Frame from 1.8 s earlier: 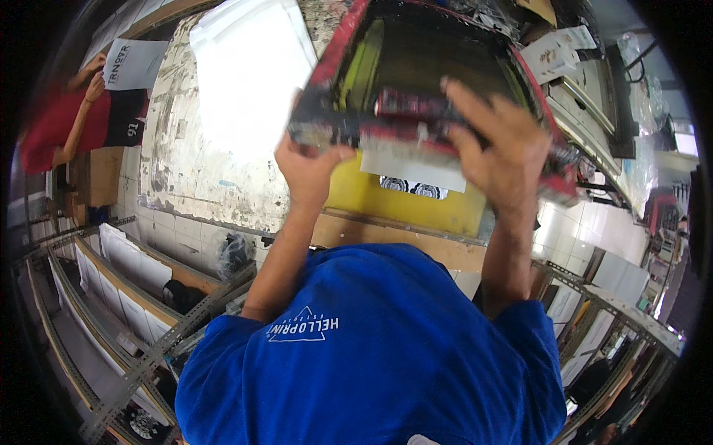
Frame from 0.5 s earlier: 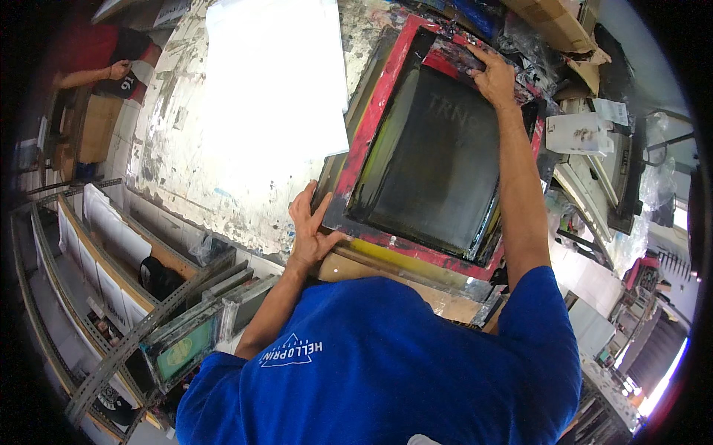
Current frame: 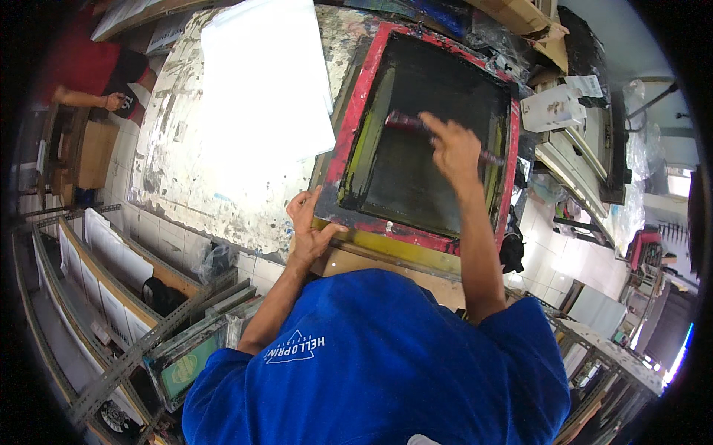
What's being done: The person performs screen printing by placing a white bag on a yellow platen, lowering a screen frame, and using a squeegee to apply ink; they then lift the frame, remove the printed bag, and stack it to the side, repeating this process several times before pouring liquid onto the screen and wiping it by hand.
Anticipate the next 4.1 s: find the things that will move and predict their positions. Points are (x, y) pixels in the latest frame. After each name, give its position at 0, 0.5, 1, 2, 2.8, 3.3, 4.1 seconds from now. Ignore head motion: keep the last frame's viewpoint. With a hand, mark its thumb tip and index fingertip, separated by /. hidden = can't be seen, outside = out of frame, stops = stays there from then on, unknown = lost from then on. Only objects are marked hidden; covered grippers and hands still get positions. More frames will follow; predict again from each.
red screen printing frame: (426, 139) (460, 122) (507, 24) (440, 144) (427, 137) (421, 142) (427, 145)
red ink-stained squeegee: (443, 138) (464, 158) (455, 172) (441, 195) (435, 149) (452, 72) (453, 139)
white plastic bag: (424, 222) (424, 222) (424, 150) hidden hidden hidden hidden
left hand: (348, 230)/(319, 189) (368, 168)/(292, 115) (393, 68)/(390, 53) (360, 226)/(322, 171) (349, 230)/(324, 191) (351, 237)/(323, 194) (353, 233)/(316, 187)
right hand: (435, 139)/(422, 115) (468, 202)/(481, 140) (547, 51)/outside (447, 206)/(446, 173) (428, 156)/(425, 120) (443, 75)/(441, 46) (459, 145)/(466, 107)

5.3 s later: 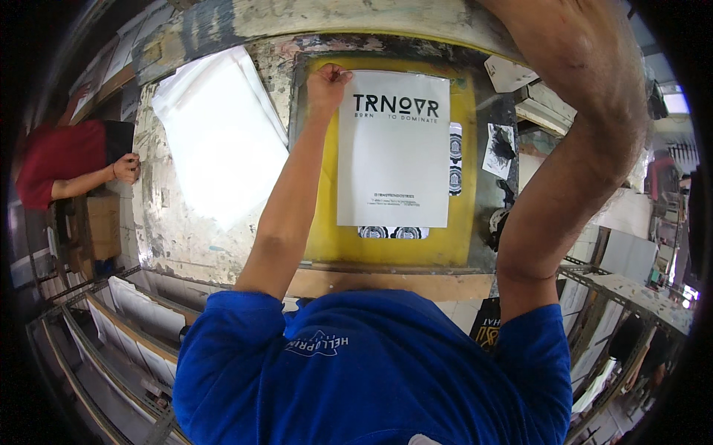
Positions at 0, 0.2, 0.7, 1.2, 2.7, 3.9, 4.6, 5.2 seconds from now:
red screen printing frame: (356, 16) (358, 11) (369, 4) (372, 10) (386, 48) (374, 127) (394, 140) (387, 142)
red ink-stained squeegee: hidden hidden hidden hidden hidden (387, 124) (403, 198) (405, 62)
white plastic bag: (394, 149) (378, 133) (234, 180) (186, 210) (186, 210) (186, 210) hidden hidden
white plastic bag: hidden hidden hidden (222, 135) (383, 141) (372, 233) stops
left hand: (348, 75)/(344, 72) (296, 78)/(292, 77) (162, 211)/(160, 213) (282, 162)/(271, 156) (413, 187)/(415, 155) (315, 211)/(252, 153) (329, 245)/(305, 215) (334, 252)/(305, 220)
right hand: outside outside outside outside outside (430, 158)/(413, 107) (398, 207)/(380, 172) (400, 69)/(384, 39)

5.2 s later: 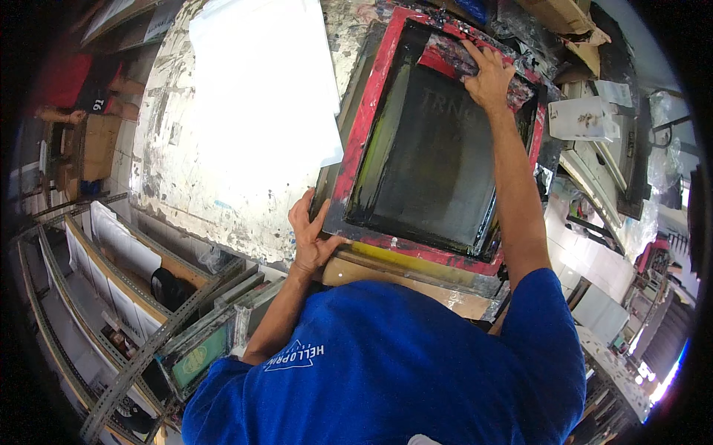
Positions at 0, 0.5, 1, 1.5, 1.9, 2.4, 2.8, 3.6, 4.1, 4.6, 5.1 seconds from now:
red screen printing frame: (437, 145) (440, 147) (459, 155) (511, 122) (613, 119) (578, 62) (582, 54) (572, 63) (597, 128) (601, 160) (517, 162)
red ink-stained squeegee: (476, 71) (489, 53) (465, 187) (591, 141) hidden hidden hidden hidden hidden hidden hidden
white plastic bag: (451, 266) (451, 266) (451, 266) (451, 266) (437, 154) (426, 136) (282, 122) (219, 164) stops
white plastic bag: hidden hidden hidden hidden hidden hidden hidden (269, 74) (400, 121) (440, 149) (442, 156)
left hand: (350, 240)/(329, 200) (350, 244)/(327, 202) (352, 240)/(313, 193) (362, 101)/(286, 50) (411, 65)/(405, 51) (346, 54)/(342, 52) (186, 126)/(185, 125) (343, 146)/(338, 142) (425, 191)/(437, 161) (448, 222)/(466, 199) (451, 228)/(470, 203)
right hand: (468, 76)/(464, 41) (490, 57)/(492, 29) (479, 200)/(492, 149) (611, 194)/(636, 111) unknown

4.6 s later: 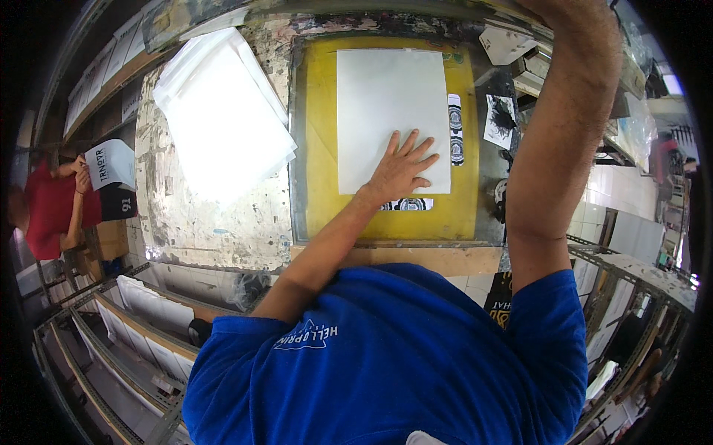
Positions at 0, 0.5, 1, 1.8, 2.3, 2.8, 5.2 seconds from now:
red screen printing frame: (390, 4) (386, 72) (384, 106) (387, 113) (385, 117) (393, 115) outside
red ink-stained squeegee: hidden hidden (390, 157) (401, 102) (395, 33) (413, 27) hidden
white plastic bag: (392, 120) (393, 124) hidden hidden hidden hidden (221, 172)
left hand: (427, 184)/(436, 157) (429, 187)/(437, 157) (325, 212)/(275, 173) (338, 228)/(307, 197) (340, 230)/(306, 199) (342, 231)/(303, 199) (154, 211)/(155, 211)
right hand: outside outside (407, 170)/(384, 128) (401, 111)/(380, 77) (391, 36)/(374, 12) (416, 28)/outside outside

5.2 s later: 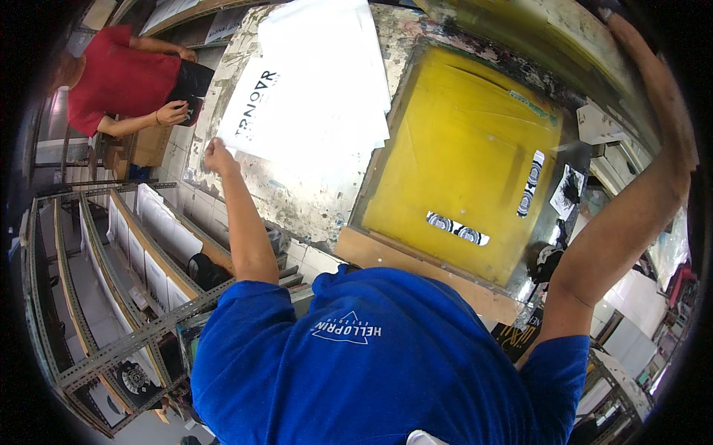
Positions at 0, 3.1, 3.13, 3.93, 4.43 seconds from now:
red screen printing frame: (529, 39) (493, 143) (489, 150) (478, 142) (477, 145)
red ink-stained squeegee: hidden (485, 192) (482, 197) (501, 118) (512, 65)
left hand: (213, 137)/(214, 137) (399, 213)/(368, 157) (398, 216)/(369, 163) (390, 226)/(377, 188) (393, 229)/(375, 189)
right hand: (607, 27)/outside (492, 204)/(493, 166) (485, 205)/(486, 170) (499, 124)/(492, 88) (507, 66)/(500, 43)

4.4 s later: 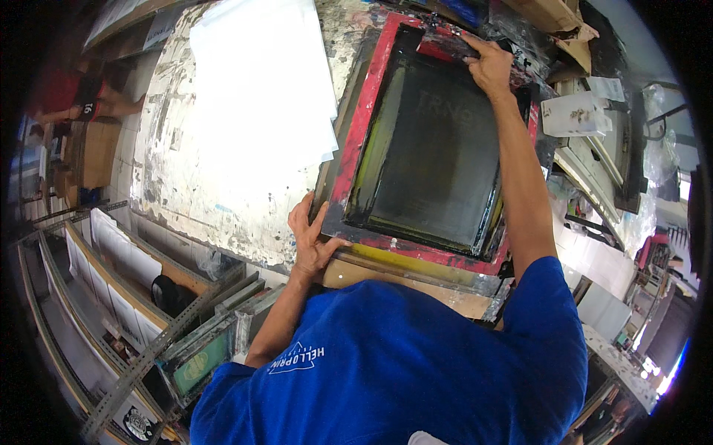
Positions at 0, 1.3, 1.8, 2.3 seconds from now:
red screen printing frame: (435, 147) (573, 158) (579, 126) (582, 95)
white plastic bag: hidden (482, 225) (441, 160) (412, 139)
left hand: (349, 243)/(327, 204) (366, 60)/(347, 38) (407, 70)/(406, 63) (316, 64)/(312, 63)
right hand: (467, 58)/(461, 35) (624, 141)/(620, 53) unknown

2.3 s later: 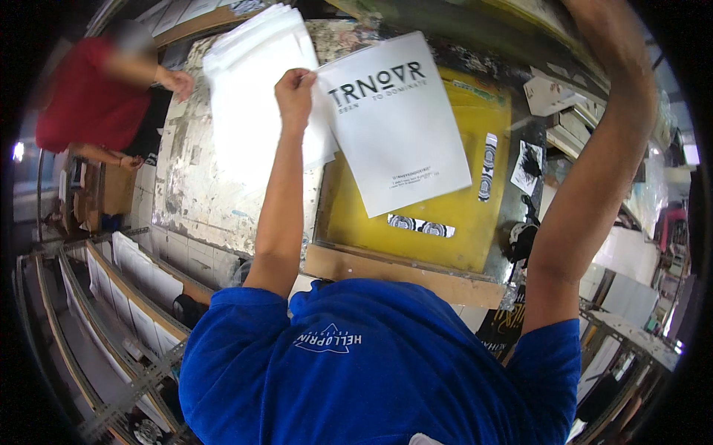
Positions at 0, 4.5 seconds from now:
left hand: (313, 78)/(310, 77) (453, 188)/(457, 147)

